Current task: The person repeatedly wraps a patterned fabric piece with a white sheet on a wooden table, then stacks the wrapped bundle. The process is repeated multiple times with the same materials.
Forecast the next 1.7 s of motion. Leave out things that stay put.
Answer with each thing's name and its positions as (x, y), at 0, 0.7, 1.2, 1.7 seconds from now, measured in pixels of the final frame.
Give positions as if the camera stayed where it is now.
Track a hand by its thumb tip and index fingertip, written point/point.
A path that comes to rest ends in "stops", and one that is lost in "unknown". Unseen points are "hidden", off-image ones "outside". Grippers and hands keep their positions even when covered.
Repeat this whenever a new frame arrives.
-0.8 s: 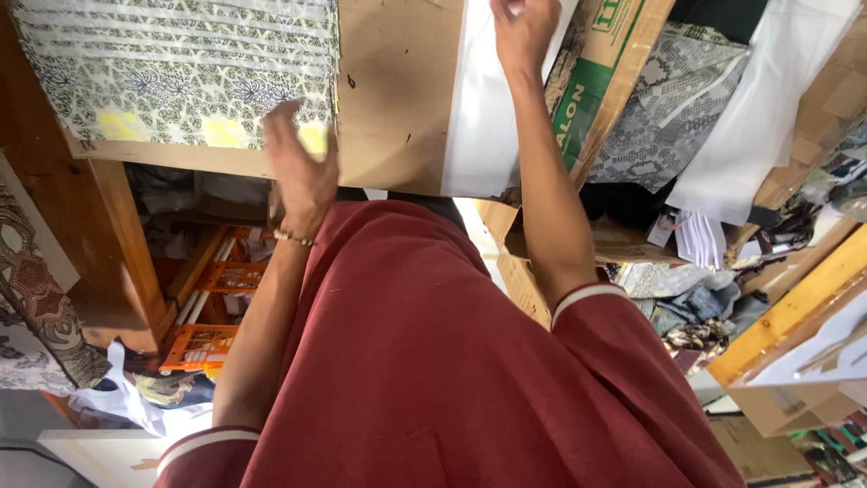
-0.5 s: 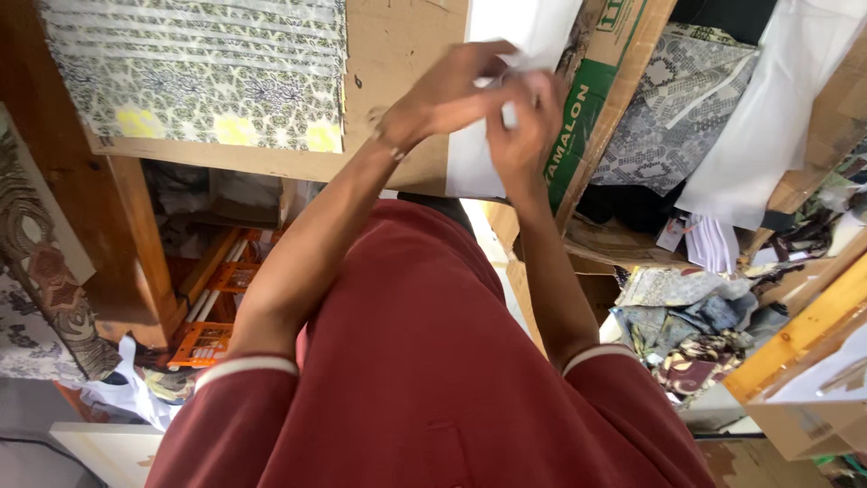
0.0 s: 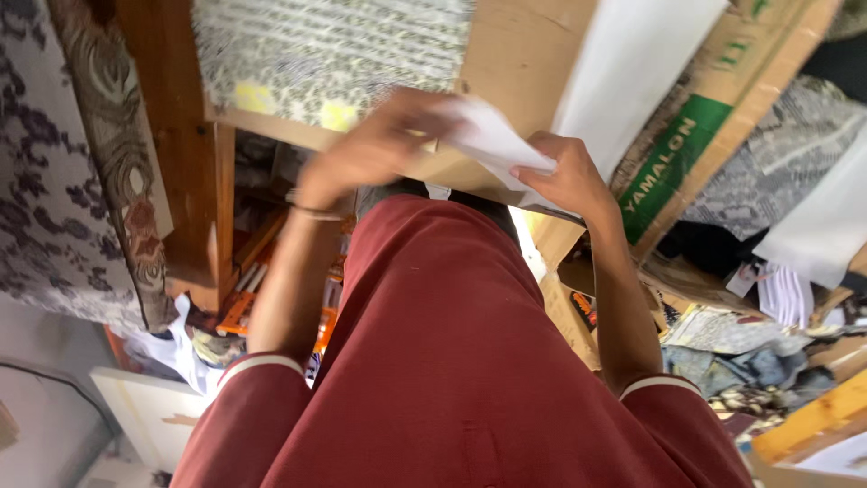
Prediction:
translucent white sheet strip: (490, 142) (318, 81) (319, 83) (329, 86)
left hand: (452, 134)/(471, 128) (243, 53)/(232, 49) (230, 63)/(211, 52) (496, 129)/(499, 96)
right hand: (513, 168)/(518, 149) (440, 117)/(442, 106) (449, 115)/(455, 93) (584, 107)/(604, 113)

